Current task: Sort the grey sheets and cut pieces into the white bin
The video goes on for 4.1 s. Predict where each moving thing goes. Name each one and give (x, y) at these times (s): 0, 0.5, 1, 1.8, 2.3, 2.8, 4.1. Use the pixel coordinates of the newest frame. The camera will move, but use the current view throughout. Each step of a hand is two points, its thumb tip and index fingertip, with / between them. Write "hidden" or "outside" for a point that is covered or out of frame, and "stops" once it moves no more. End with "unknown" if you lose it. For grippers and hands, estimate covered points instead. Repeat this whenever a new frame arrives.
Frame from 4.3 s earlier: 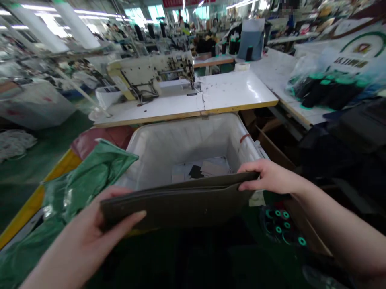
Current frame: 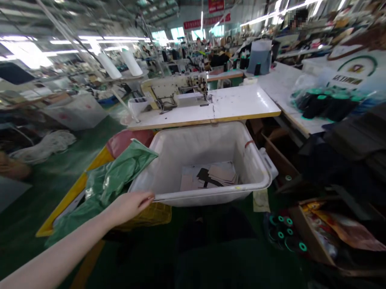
stack of two-tone grey cut pieces: (221, 173) (221, 173) (217, 172) (220, 174) (222, 175) (219, 168) (205, 182)
left hand: (158, 196)/(156, 199) (182, 181)/(182, 181) (191, 191)/(189, 189) (193, 195)/(189, 190) (193, 194)/(190, 192) (195, 181)/(192, 178) (200, 185)/(201, 182)

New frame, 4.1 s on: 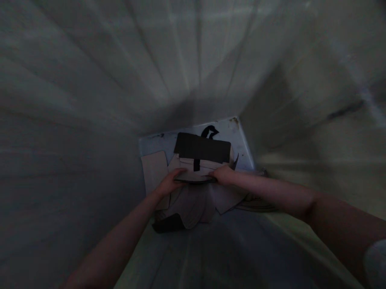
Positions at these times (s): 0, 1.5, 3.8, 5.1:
stack of two-tone grey cut pieces: (197, 176) (206, 188) (209, 197) (202, 180)
left hand: (186, 184)/(186, 173) (200, 197)/(204, 193) (201, 203)/(212, 201) (191, 189)/(197, 175)
right hand: (217, 182)/(212, 177) (209, 160)/(209, 154) (218, 149)/(218, 148) (225, 174)/(222, 171)

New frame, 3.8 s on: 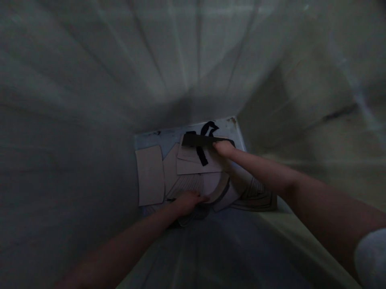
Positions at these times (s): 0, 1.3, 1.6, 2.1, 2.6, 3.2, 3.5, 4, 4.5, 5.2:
stack of two-tone grey cut pieces: (205, 195) (199, 179) (202, 177) (195, 176) (195, 178) (197, 181) stops
left hand: (197, 202)/(209, 199) (188, 187)/(194, 174) (179, 191)/(180, 186) (170, 188)/(171, 183) (176, 188)/(170, 175) (183, 182)/(183, 183) (183, 182)/(185, 178) (183, 183)/(184, 180) (183, 183)/(184, 180) (186, 187)/(189, 184)
right hand: (215, 147)/(216, 146) (222, 173)/(219, 170) (225, 170)/(220, 166) (218, 174)/(215, 172) (218, 178)/(215, 173) (220, 181)/(216, 176) stops

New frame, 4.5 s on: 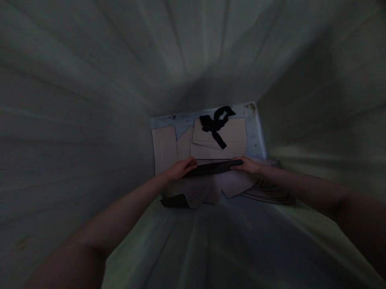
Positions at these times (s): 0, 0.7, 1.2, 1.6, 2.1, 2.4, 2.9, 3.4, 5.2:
left hand: (196, 167)/(197, 165) (199, 172)/(201, 170) (203, 172)/(200, 168) (204, 171)/(200, 167) (203, 168)/(201, 171) (202, 167)/(199, 172) (205, 178)/(204, 168) (203, 179)/(204, 176) (202, 173)/(206, 172)
right hand: (232, 169)/(228, 165) (232, 170)/(229, 166) (232, 170)/(228, 166) (232, 169)/(228, 165) (231, 169)/(228, 165) (231, 170)/(227, 166) (231, 170)/(227, 166) (217, 148)/(213, 141) unknown

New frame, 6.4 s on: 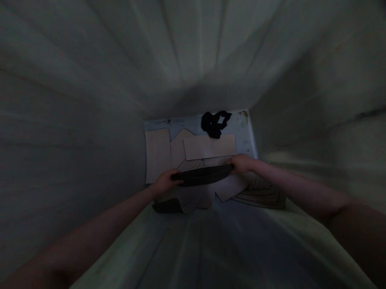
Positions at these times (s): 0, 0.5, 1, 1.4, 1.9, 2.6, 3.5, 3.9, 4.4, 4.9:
stack of two-tone grey cut pieces: (202, 175) (205, 177) (200, 167) (197, 167) (195, 167) (196, 168) (201, 173) (201, 174) (202, 178) (202, 177)
left hand: (182, 181)/(182, 176) (185, 185)/(185, 178) (184, 170)/(187, 163) (200, 171)/(199, 175) (203, 171)/(203, 172) (203, 173)/(203, 173) (206, 175)/(202, 178) (206, 177)/(202, 179) (204, 185)/(203, 186) (207, 179)/(204, 184)
right hand: (230, 175)/(227, 171) (225, 180)/(224, 174) (220, 174)/(216, 167) (212, 178)/(209, 172) (207, 184)/(206, 172) (207, 184)/(206, 173) (208, 173)/(208, 178) (206, 177)/(206, 179) (208, 177)/(207, 182) (209, 177)/(208, 183)

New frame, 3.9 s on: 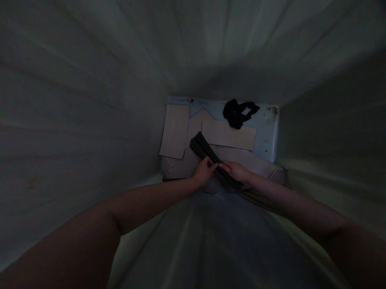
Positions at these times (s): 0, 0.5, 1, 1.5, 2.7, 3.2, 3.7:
left hand: (218, 165)/(214, 166) (215, 173)/(214, 173) (219, 168)/(214, 172) (218, 168)/(215, 171) (201, 156)/(208, 153) unknown

